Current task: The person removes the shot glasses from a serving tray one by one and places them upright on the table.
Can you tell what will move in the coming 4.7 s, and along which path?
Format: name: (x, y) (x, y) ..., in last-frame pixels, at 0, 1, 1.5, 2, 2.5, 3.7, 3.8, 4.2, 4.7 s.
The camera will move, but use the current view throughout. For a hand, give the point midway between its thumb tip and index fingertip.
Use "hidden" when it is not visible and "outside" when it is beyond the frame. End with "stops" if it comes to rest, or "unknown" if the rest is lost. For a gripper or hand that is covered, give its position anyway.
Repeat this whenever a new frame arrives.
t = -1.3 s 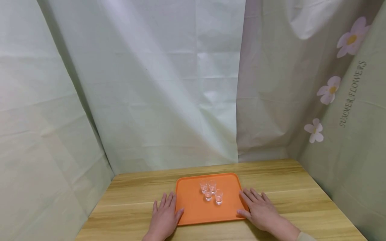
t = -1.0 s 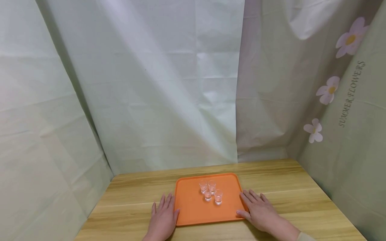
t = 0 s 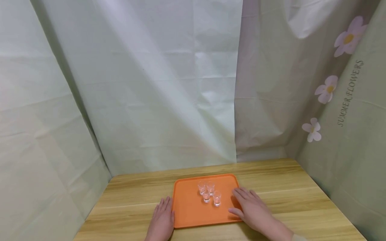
clear shot glass: (217, 199) (217, 199) (216, 199) (217, 199) (217, 199) (248, 191) (251, 189) (259, 188) (259, 188)
right hand: (225, 202) (213, 195) (210, 196) (209, 198) (209, 199) (241, 189) (244, 188) (251, 185) (251, 185)

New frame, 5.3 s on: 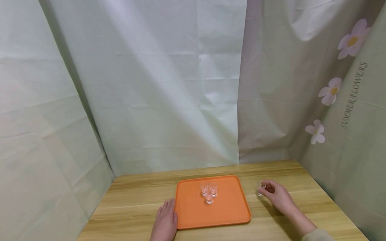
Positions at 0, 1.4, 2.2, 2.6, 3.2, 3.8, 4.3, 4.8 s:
clear shot glass: (213, 191) (213, 191) (213, 191) (213, 189) (213, 190) (214, 190) (217, 191) (230, 194)
right hand: (253, 187) (222, 184) (208, 187) (207, 189) (206, 190) (207, 191) (210, 190) (222, 194)

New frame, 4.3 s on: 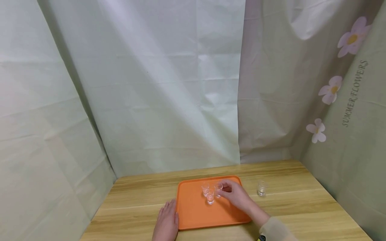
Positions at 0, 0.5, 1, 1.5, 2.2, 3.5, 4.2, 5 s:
clear shot glass: (218, 191) (231, 194) (249, 198) (268, 197) (275, 190) stops
right hand: (211, 191) (223, 194) (241, 197) (260, 196) (267, 189) (266, 181) (239, 185) (211, 192)

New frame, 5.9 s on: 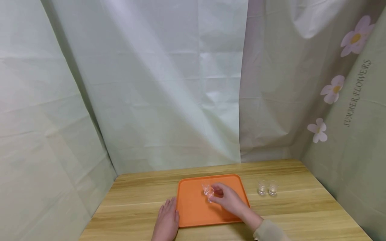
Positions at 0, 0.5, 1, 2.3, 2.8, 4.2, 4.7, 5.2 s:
clear shot glass: (210, 195) (210, 195) (210, 195) (236, 195) (253, 198) (267, 200) stops
right hand: (203, 193) (202, 196) (202, 196) (227, 194) (245, 197) (259, 199) (261, 197) (261, 187)

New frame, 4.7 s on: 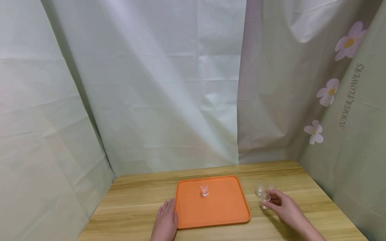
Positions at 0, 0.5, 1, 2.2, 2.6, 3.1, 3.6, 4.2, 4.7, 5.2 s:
clear shot glass: (204, 190) (204, 190) (204, 190) (204, 190) (204, 190) (204, 189) (204, 191) (209, 194) (220, 195) (234, 195)
right hand: (259, 198) (259, 188) (235, 185) (201, 188) (198, 187) (196, 188) (196, 190) (200, 193) (211, 194) (225, 194)

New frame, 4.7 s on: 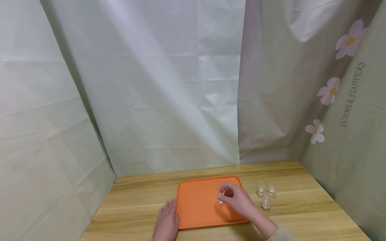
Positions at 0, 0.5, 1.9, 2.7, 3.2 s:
clear shot glass: (221, 195) (234, 195) (279, 196) (281, 198) (280, 200)
right hand: (212, 195) (226, 194) (270, 193) (273, 196) (272, 197)

